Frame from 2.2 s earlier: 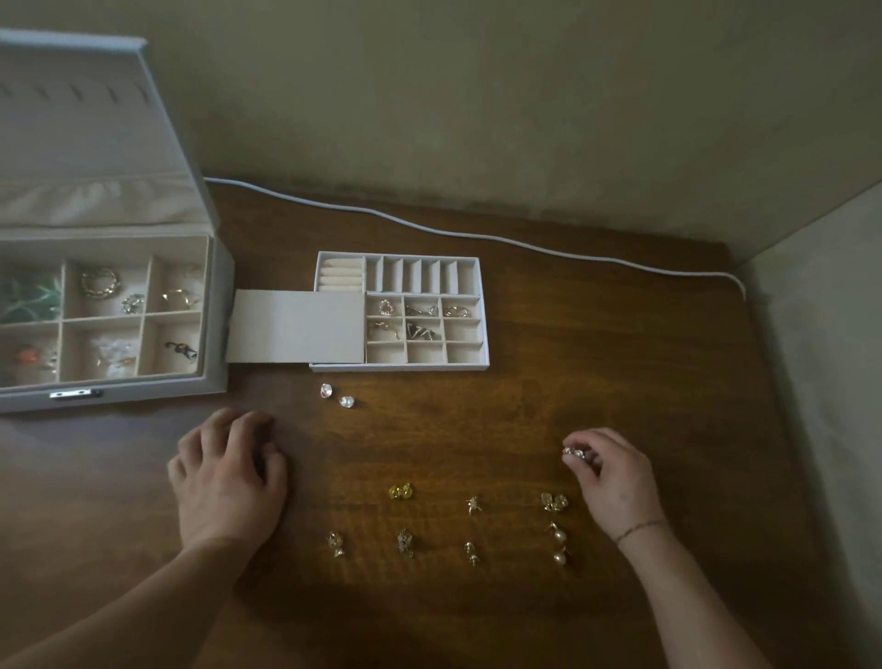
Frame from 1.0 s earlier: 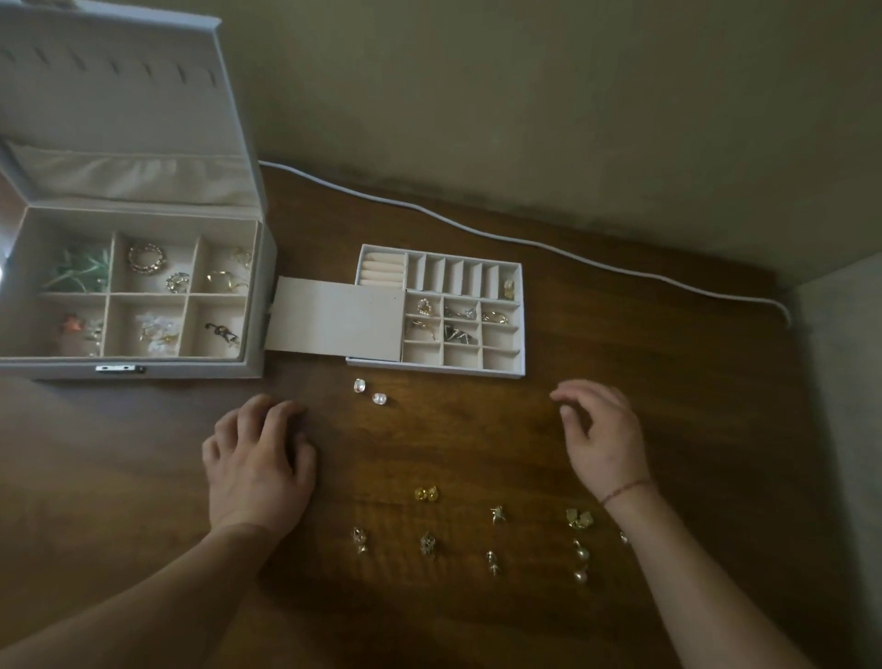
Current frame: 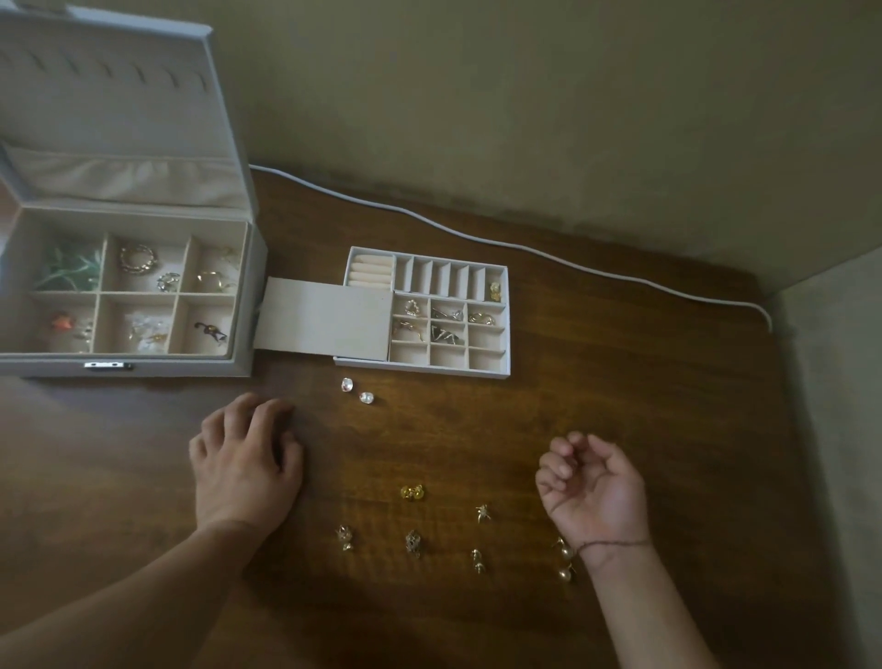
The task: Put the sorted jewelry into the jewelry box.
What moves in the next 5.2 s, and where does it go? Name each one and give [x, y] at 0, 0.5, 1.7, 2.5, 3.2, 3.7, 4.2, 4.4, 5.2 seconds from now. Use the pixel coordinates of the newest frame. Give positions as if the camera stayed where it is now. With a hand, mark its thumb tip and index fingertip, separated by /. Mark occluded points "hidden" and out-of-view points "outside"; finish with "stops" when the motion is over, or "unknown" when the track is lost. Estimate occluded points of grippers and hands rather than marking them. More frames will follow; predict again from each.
square gold earrings: [526, 414] [492, 324] [484, 343] stops
small star-shaped earrings: [484, 513] [484, 513] [484, 513] [479, 282] hidden hidden hidden hidden hidden
round crystal stud earrings: [357, 392] [357, 392] [357, 392] [357, 392] [407, 341] [443, 304] [458, 285] [453, 289] [460, 283]
right hand: [578, 439]/[574, 442] [499, 329]/[479, 322] [479, 535]/[467, 520] [477, 279]/[473, 276] [339, 399]/[328, 364] [437, 303]/[433, 297] [465, 278]/[455, 267] [469, 271]/[453, 266] [458, 271]/[454, 266]

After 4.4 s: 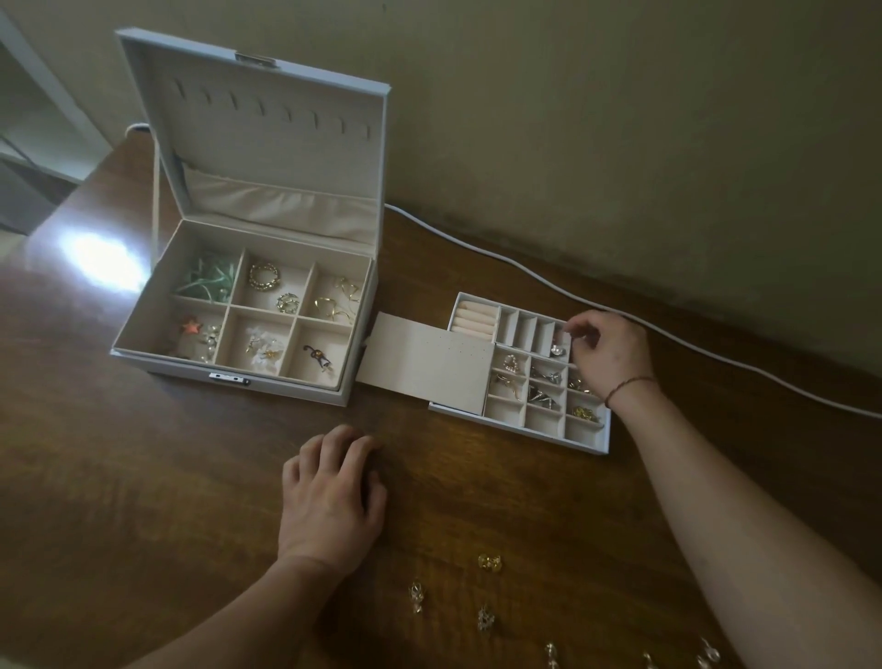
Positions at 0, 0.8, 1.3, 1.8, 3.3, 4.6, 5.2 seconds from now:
right hand: [577, 335]/[561, 327] [565, 333]/[561, 327] [584, 342]/[575, 336] [468, 646]/[464, 591] [450, 614]/[441, 574] [601, 440]/[588, 420] outside/[663, 628]

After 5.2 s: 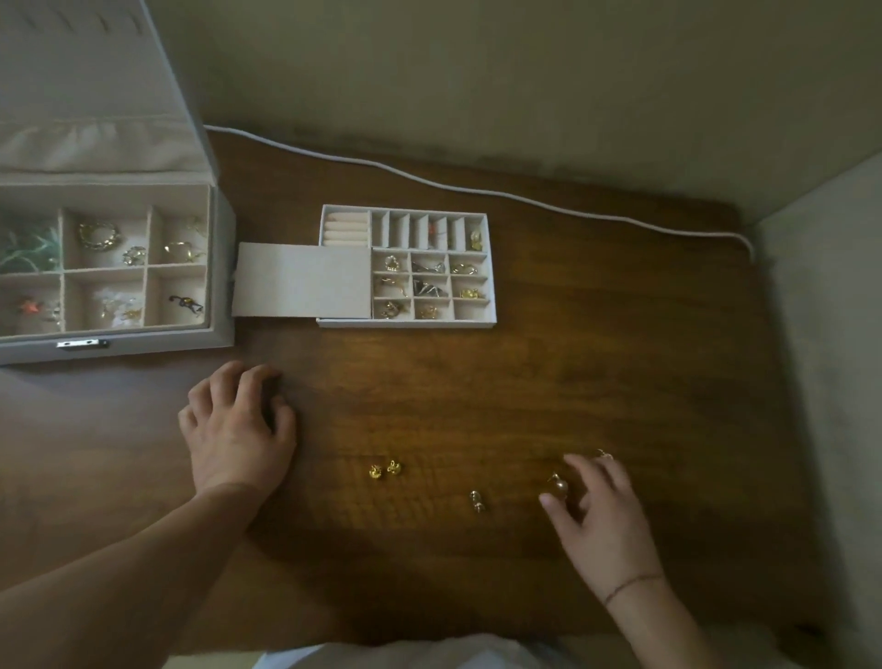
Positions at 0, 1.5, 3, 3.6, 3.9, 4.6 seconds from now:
pearl ball earrings: [560, 487] [511, 444] [455, 419] [414, 237] [427, 228] [409, 232]
silver crystal drop earrings: [604, 455] [592, 430] [472, 313] stops
right hand: [543, 492]/[563, 450] [587, 433]/[582, 427] [444, 415]/[435, 401] [419, 239]/[404, 227] [427, 227]/[419, 223] [434, 460]/[435, 417]

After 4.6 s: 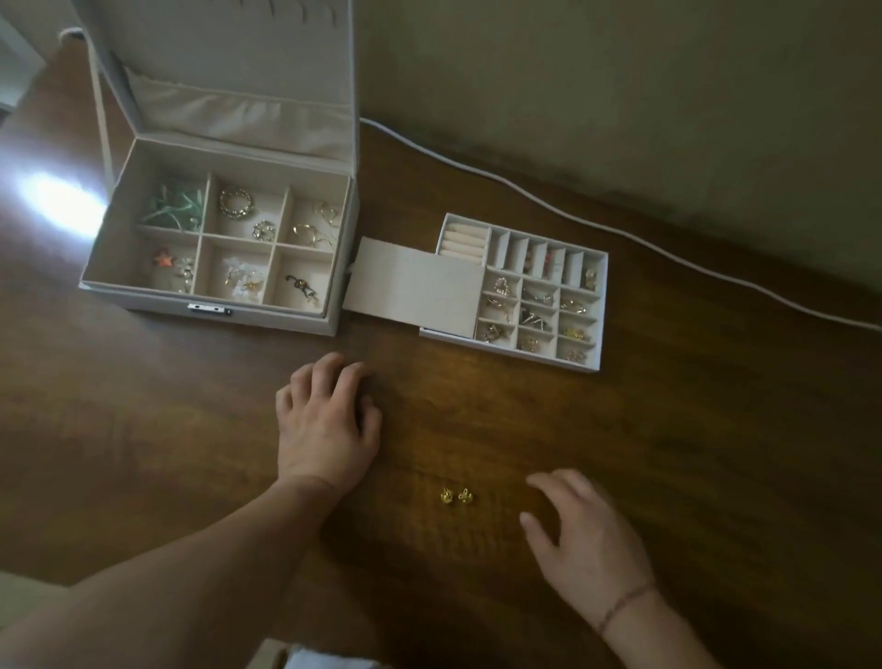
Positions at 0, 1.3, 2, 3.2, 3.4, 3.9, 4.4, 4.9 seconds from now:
yellow gold flower earrings: [456, 495] [456, 495] hidden [494, 251] stops
right hand: [515, 503]/[519, 457] [530, 242]/[521, 237] [444, 525]/[424, 499] [503, 243]/[507, 244] [502, 244]/[503, 246] [408, 327]/[433, 282] [465, 321]/[497, 292] [411, 329]/[437, 258]

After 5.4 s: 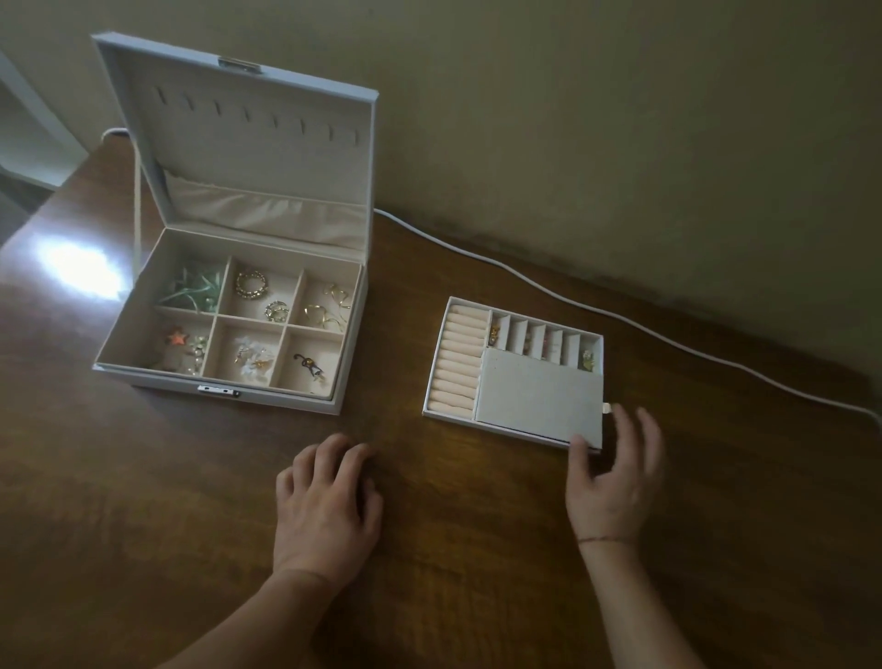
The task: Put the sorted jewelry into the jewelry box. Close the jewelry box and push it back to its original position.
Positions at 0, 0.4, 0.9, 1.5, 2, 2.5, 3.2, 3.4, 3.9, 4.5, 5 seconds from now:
white hinged jewelry box: [240, 305] [240, 305] [240, 305] [240, 305] [240, 305] [240, 305] [240, 305] [240, 305] [240, 305] [240, 305] [190, 273]
white divided tray with flap: [518, 374] [518, 374] [518, 372] [519, 374] [521, 374] [468, 322] [215, 303] [214, 298] [201, 304] [186, 298] [186, 298]
left hand: [371, 486]/[366, 457] [371, 488]/[367, 459] [369, 490]/[369, 463] [401, 498]/[408, 457] [516, 417]/[448, 339] [451, 391]/[379, 257] [212, 369]/[95, 256] [217, 362]/[103, 254] [200, 365]/[105, 269] [181, 301]/[163, 250] outside/[77, 142]
right hand: [577, 431]/[622, 404] [560, 416]/[587, 405] [513, 396]/[528, 353] [579, 430]/[597, 399] [594, 398]/[599, 399] [555, 367]/[566, 360] [335, 330]/[349, 331] [334, 324]/[350, 325] [329, 337]/[346, 320] [287, 291]/[338, 246] [358, 192]/[338, 205]

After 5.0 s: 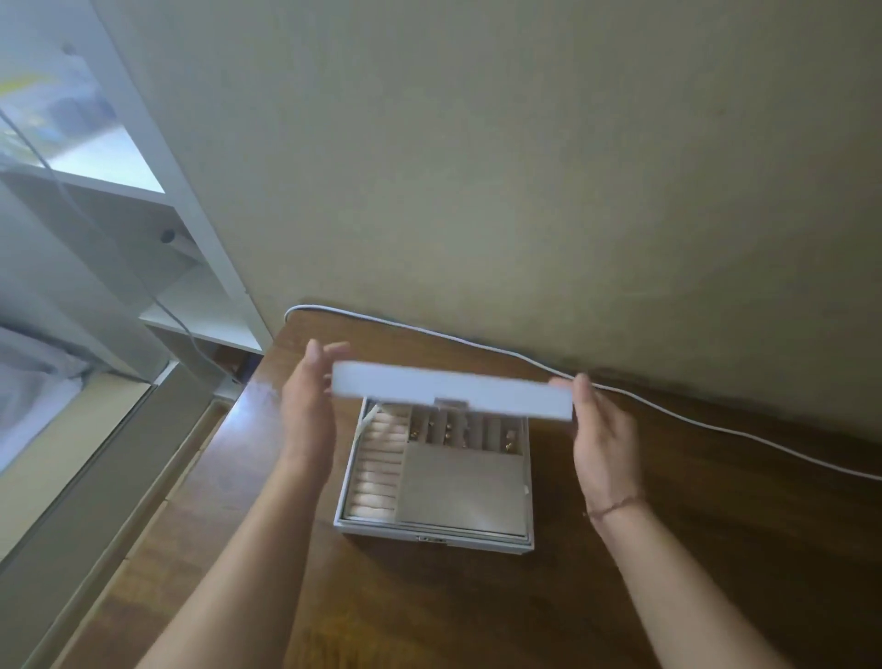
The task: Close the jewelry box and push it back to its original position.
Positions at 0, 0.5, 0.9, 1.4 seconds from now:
left hand: [317, 343]/[352, 352] [372, 491]/[342, 462] [398, 535]/[348, 475] [380, 512]/[330, 460]
right hand: [573, 378]/[549, 385] [511, 524]/[527, 491] [485, 550]/[512, 490] [471, 505]/[485, 458]

